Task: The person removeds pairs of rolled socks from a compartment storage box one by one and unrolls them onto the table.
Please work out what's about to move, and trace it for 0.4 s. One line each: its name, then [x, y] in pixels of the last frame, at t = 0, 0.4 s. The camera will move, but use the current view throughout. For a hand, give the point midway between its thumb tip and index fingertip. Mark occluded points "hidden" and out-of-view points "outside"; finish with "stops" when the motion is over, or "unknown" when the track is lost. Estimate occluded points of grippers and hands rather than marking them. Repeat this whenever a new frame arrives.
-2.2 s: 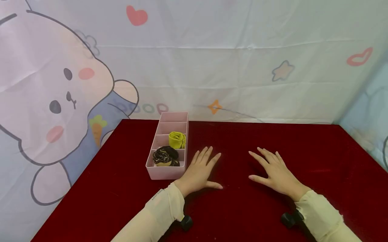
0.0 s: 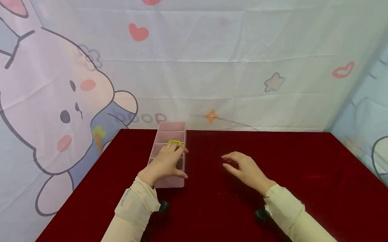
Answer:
left hand: [187, 162] [174, 161]
right hand: [220, 159] [211, 159]

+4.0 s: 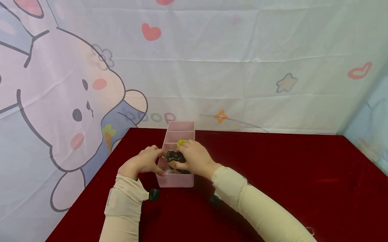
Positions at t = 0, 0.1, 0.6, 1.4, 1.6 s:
brown and yellow argyle socks: [176, 160] [176, 160] [178, 156] [185, 154] [187, 154]
left hand: [167, 163] [167, 163] [167, 162] [171, 156] [172, 155]
right hand: [177, 156] [177, 155] [179, 150] [186, 146] [189, 146]

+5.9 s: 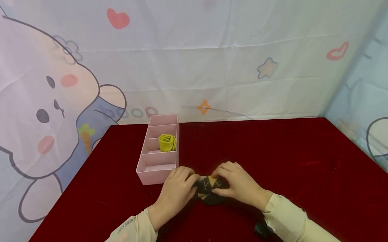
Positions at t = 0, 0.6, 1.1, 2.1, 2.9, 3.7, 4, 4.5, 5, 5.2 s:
brown and yellow argyle socks: [209, 189] [209, 188] [210, 186] [208, 182] [209, 180] [209, 177] stops
left hand: [196, 178] [194, 178] [197, 177] [204, 194] stops
right hand: [210, 181] [210, 178] [210, 174] [209, 171] [209, 167] [207, 159] [207, 156] stops

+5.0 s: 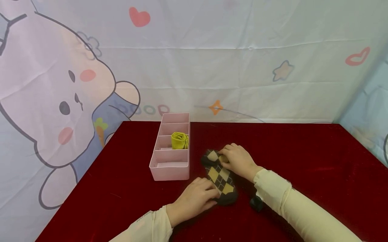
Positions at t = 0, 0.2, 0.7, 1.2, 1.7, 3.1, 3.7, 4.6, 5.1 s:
brown and yellow argyle socks: [220, 177] [220, 177] [220, 176] [220, 174] [219, 173] [219, 172] [219, 171] [219, 168] [219, 168]
right hand: [218, 156] [218, 156] [219, 153] [220, 147] [222, 145] [222, 146] [223, 142] [224, 134] [223, 134]

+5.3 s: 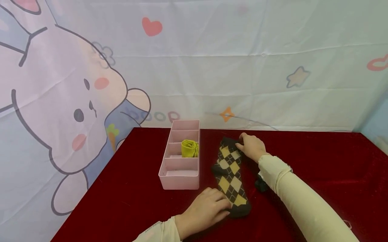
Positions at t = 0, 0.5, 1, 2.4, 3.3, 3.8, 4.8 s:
brown and yellow argyle socks: [230, 177] [230, 177] [231, 176] [249, 173] [251, 178] [251, 179] [250, 182]
left hand: [226, 204] [225, 203] [223, 200] [246, 195] [250, 208] [248, 204] [219, 171]
right hand: [234, 141] [235, 144] [236, 144] [252, 139] [257, 145] [256, 144] [244, 136]

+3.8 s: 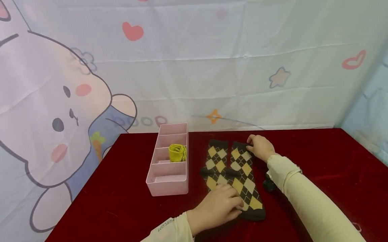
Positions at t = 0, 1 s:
left hand: [236, 204] [207, 173]
right hand: [243, 144] [231, 137]

